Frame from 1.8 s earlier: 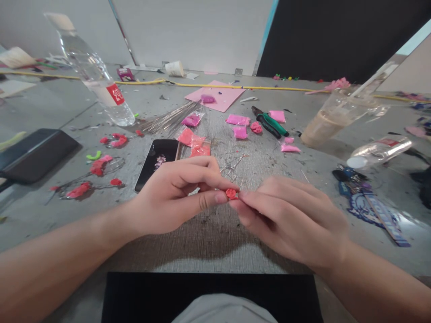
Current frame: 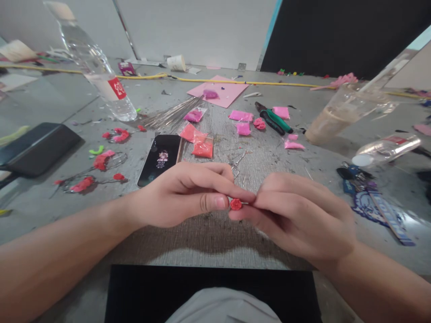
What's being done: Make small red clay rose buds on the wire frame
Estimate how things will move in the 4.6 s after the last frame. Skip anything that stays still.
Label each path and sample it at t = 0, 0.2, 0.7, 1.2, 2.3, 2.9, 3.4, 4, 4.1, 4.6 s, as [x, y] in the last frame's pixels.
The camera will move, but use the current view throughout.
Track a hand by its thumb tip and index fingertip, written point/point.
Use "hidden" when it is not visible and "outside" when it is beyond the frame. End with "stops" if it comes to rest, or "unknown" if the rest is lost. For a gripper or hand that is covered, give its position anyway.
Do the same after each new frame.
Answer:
small red clay rose bud: [236, 205] [235, 204] [220, 198] [217, 203] stops
tiny red clay petal: hidden hidden hidden [209, 176] [226, 178] hidden hidden hidden hidden hidden
left hand: [230, 207]/[263, 202] [229, 208]/[261, 201] [218, 195]/[225, 202] [208, 172]/[215, 168] [223, 184]/[227, 184] [231, 186]/[231, 185] [229, 185]/[228, 183] [217, 183]/[216, 183] [220, 182]/[218, 179] [226, 172]/[221, 179]
right hand: [235, 210]/[254, 218] [233, 211]/[253, 216] [252, 186]/[259, 191] [245, 166]/[252, 181] [232, 181]/[228, 181] [237, 184]/[236, 189] [242, 176]/[246, 187] [228, 187]/[231, 191] [229, 184]/[229, 188] [237, 175]/[238, 185]

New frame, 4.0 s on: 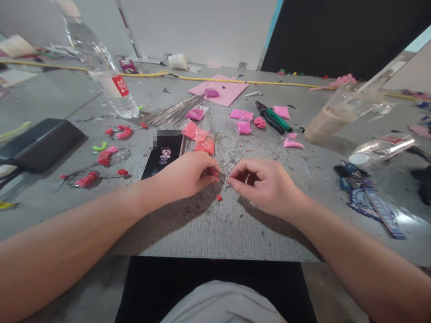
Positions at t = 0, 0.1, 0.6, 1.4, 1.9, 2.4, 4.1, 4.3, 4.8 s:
small red clay rose bud: [220, 197] [220, 197] [220, 197] [220, 197] [220, 197] [220, 197] [220, 198] [220, 198] [234, 169]
tiny red clay petal: hidden hidden hidden [230, 173] [230, 178] [230, 184] [246, 174] [244, 174] [294, 149]
left hand: [219, 179]/[217, 179] [222, 178]/[220, 175] [228, 168]/[223, 175] [229, 175]/[224, 182] [229, 183]/[228, 191] [228, 188]/[227, 194] [217, 200]/[221, 203] [218, 199]/[222, 205] [238, 178]/[236, 177]
right hand: [230, 182]/[232, 186] [230, 179]/[230, 183] [239, 170]/[240, 180] [237, 175]/[232, 179] [233, 189]/[223, 183] [234, 189]/[228, 188] [243, 176]/[246, 173] [242, 176]/[245, 174] [286, 148]/[263, 175]

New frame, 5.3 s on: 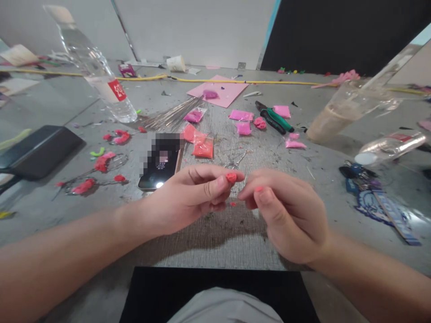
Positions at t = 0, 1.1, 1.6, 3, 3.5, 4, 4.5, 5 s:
small red clay rose bud: [231, 178] [232, 194] [230, 185] [232, 203] [233, 204] [234, 205] stops
tiny red clay petal: [259, 189] [247, 203] [247, 207] [245, 211] [241, 210] [242, 208] hidden hidden
left hand: [228, 179]/[239, 185] [234, 203]/[236, 193] [230, 183]/[240, 194] [237, 215]/[252, 196] [241, 218]/[256, 197] [243, 221]/[257, 199] [240, 214]/[262, 193] [239, 213]/[267, 193]
right hand: [254, 193]/[250, 216] [243, 211]/[244, 219] [243, 214]/[244, 222] [242, 218]/[247, 225] [241, 214]/[253, 229] [244, 209]/[254, 228] [242, 206]/[248, 222] [241, 211]/[252, 227]

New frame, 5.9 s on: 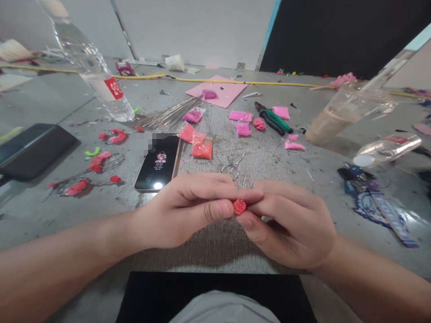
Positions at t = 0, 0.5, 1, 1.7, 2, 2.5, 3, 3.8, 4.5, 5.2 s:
small red clay rose bud: [239, 206] [242, 205] [236, 197] [213, 194] stops
small red clay lump: hidden hidden hidden [231, 202] [231, 200] [230, 177] [231, 181] [230, 178] [228, 176] [231, 181]
left hand: [240, 209]/[277, 197] [241, 215]/[279, 205] [235, 198]/[260, 200] [207, 188]/[221, 199] [205, 178]/[225, 184] [232, 179]/[233, 182] [233, 183]/[231, 189] [208, 179]/[206, 184] [229, 177]/[223, 188] [232, 183]/[225, 192]
right hand: [238, 217]/[252, 232] [238, 217]/[249, 227] [240, 212]/[258, 226] [232, 208]/[236, 208] [235, 204]/[231, 209] [236, 179]/[231, 181] [238, 182]/[232, 187] [245, 169]/[246, 177] [234, 179]/[230, 181] [236, 181]/[234, 186]

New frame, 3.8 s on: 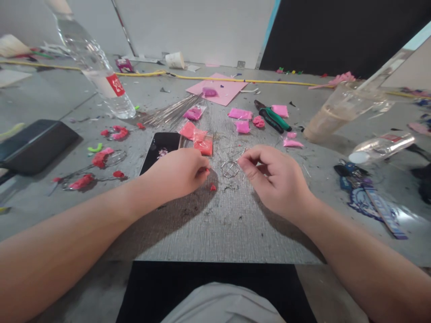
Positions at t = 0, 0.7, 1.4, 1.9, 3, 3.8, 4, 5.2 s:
small red clay lump: [230, 173] [228, 171] [231, 175] hidden [234, 184] hidden hidden [230, 180]
left hand: [209, 174]/[206, 179] [229, 171]/[223, 182] [232, 177]/[225, 186] [225, 177]/[220, 183] [213, 175]/[211, 168] [232, 194]/[224, 202] [232, 187]/[223, 198] [229, 181]/[229, 186]
right hand: [245, 163]/[245, 172] [234, 173]/[230, 175] [236, 175]/[234, 180] [237, 178]/[237, 182] [227, 184]/[234, 176] [226, 204]/[229, 196] [231, 196]/[228, 193] [236, 181]/[228, 180]

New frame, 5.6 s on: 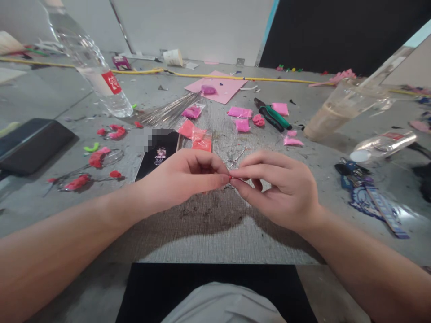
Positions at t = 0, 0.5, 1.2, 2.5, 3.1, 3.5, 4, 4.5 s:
left hand: [229, 180]/[228, 186] [227, 188]/[225, 191] [205, 167]/[202, 174] [219, 167]/[216, 175] [225, 177]/[225, 182] [234, 189]/[230, 195] [227, 185]/[225, 191] [228, 183]/[222, 190]
right hand: [237, 180]/[228, 183] [236, 187]/[231, 194] [239, 181]/[240, 186] [235, 176]/[230, 176] [235, 180]/[228, 186] [226, 191]/[229, 194] [228, 192]/[225, 189] [235, 181]/[226, 186]

